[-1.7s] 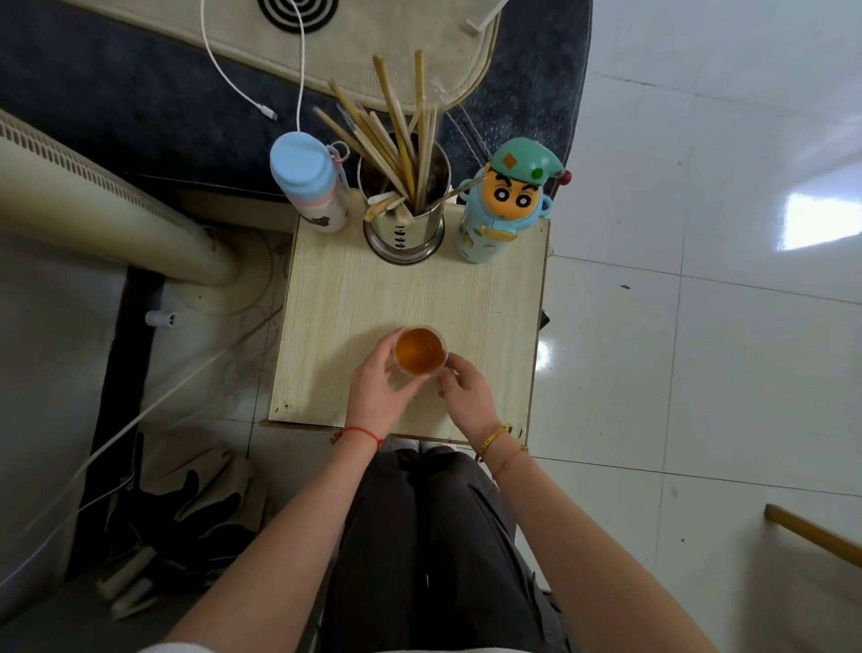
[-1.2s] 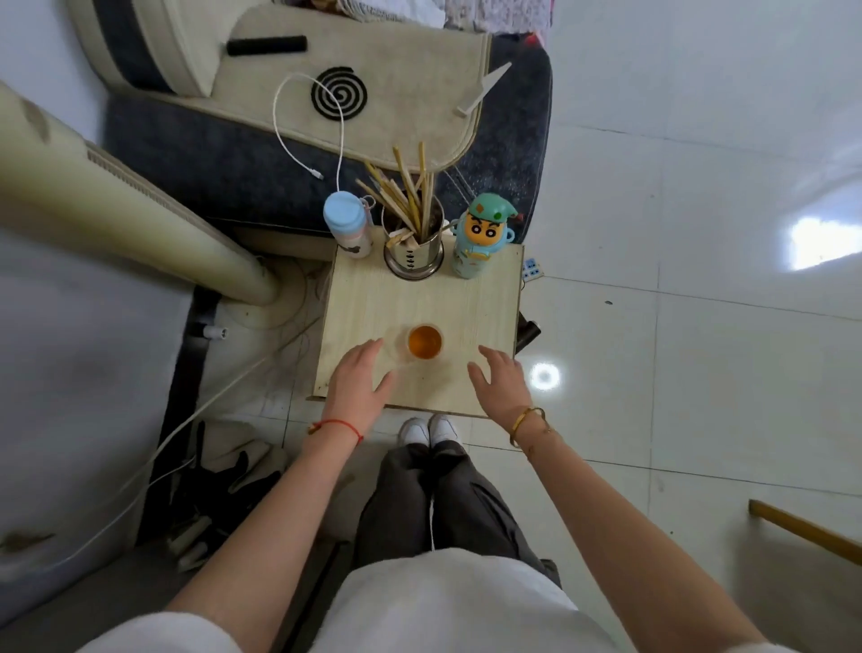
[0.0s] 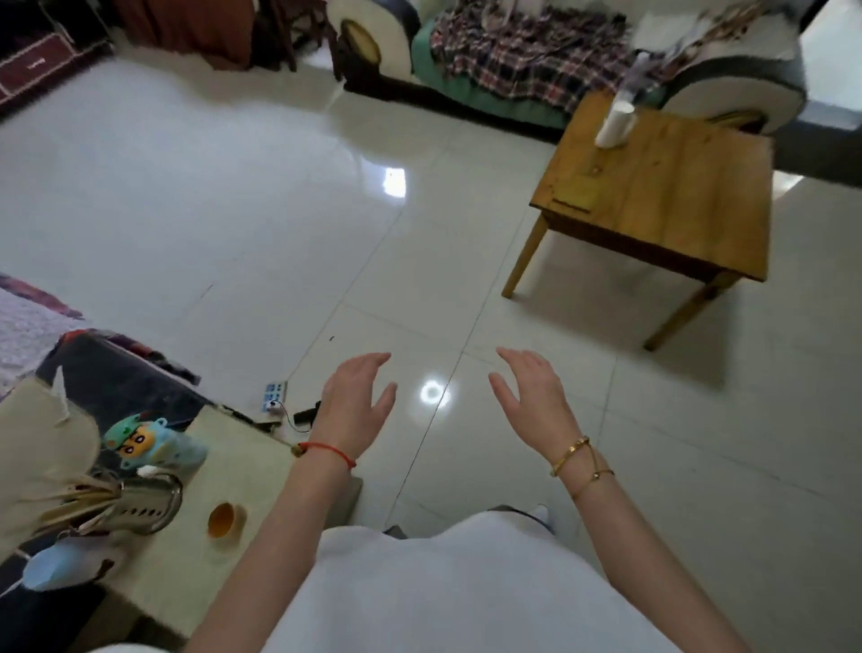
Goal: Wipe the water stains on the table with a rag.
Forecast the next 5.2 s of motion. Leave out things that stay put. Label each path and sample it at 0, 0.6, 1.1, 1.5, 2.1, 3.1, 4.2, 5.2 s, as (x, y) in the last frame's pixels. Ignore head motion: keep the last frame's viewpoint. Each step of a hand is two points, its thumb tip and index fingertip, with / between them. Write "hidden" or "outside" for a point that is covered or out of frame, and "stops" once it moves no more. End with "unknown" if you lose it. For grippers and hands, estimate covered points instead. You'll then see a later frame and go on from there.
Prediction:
left hand: (392, 384)/(386, 353) (757, 333)/(751, 306) outside outside outside outside/(848, 93) (649, 156)/(634, 160) (595, 199)/(587, 201)
right hand: (494, 374)/(500, 350) outside outside outside outside outside (657, 122)/(645, 129) (597, 175)/(604, 172)

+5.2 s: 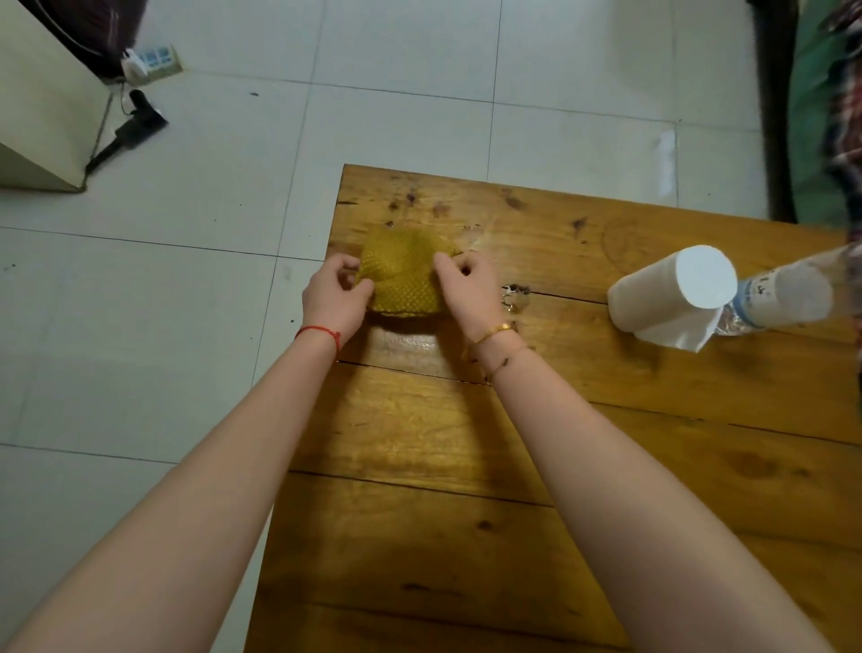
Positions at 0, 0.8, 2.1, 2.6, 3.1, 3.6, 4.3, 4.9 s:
olive-yellow square rag: (404, 272) (618, 463) (730, 586) (685, 619) (626, 630) (599, 589) (649, 493) (681, 560)
left hand: (370, 281)/(365, 267) (471, 483)/(472, 426) (536, 612)/(531, 556) (509, 602)/(507, 551) (500, 602)/(503, 551) (469, 524)/(470, 473) stops
right hand: (431, 263)/(443, 275) (659, 463)/(633, 448) (724, 622)/(743, 567) (635, 642)/(639, 583) outside/(584, 599) (550, 618)/(557, 562) (601, 500)/(622, 454) (629, 551)/(661, 512)

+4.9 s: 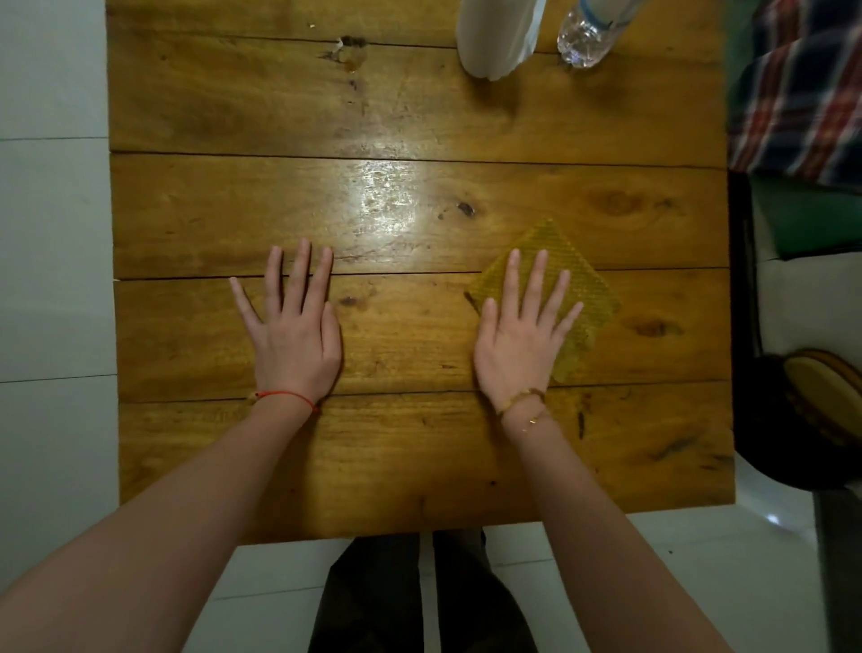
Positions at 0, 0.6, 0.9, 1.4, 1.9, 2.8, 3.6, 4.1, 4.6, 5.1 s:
olive-yellow square rag: (543, 296) (559, 387) (430, 344) (493, 222) (513, 210) (500, 339) (451, 448) (448, 439) (425, 417) (258, 98)
left hand: (328, 304)/(323, 249) (345, 373)/(329, 320) (338, 346)/(320, 292) (326, 286)/(314, 234) (329, 289)/(313, 233) (329, 291)/(316, 238) (389, 461)/(372, 428) (407, 461)/(389, 450) (375, 434)/(379, 396) (194, 120)/(199, 78)
right hand: (496, 301)/(524, 258) (514, 400)/(533, 352) (385, 380)/(389, 326) (441, 233)/(463, 182) (460, 213)/(485, 166) (459, 368)/(466, 317) (444, 476)/(431, 432) (478, 450)/(495, 450) (462, 424)/(467, 395) (311, 124)/(311, 83)

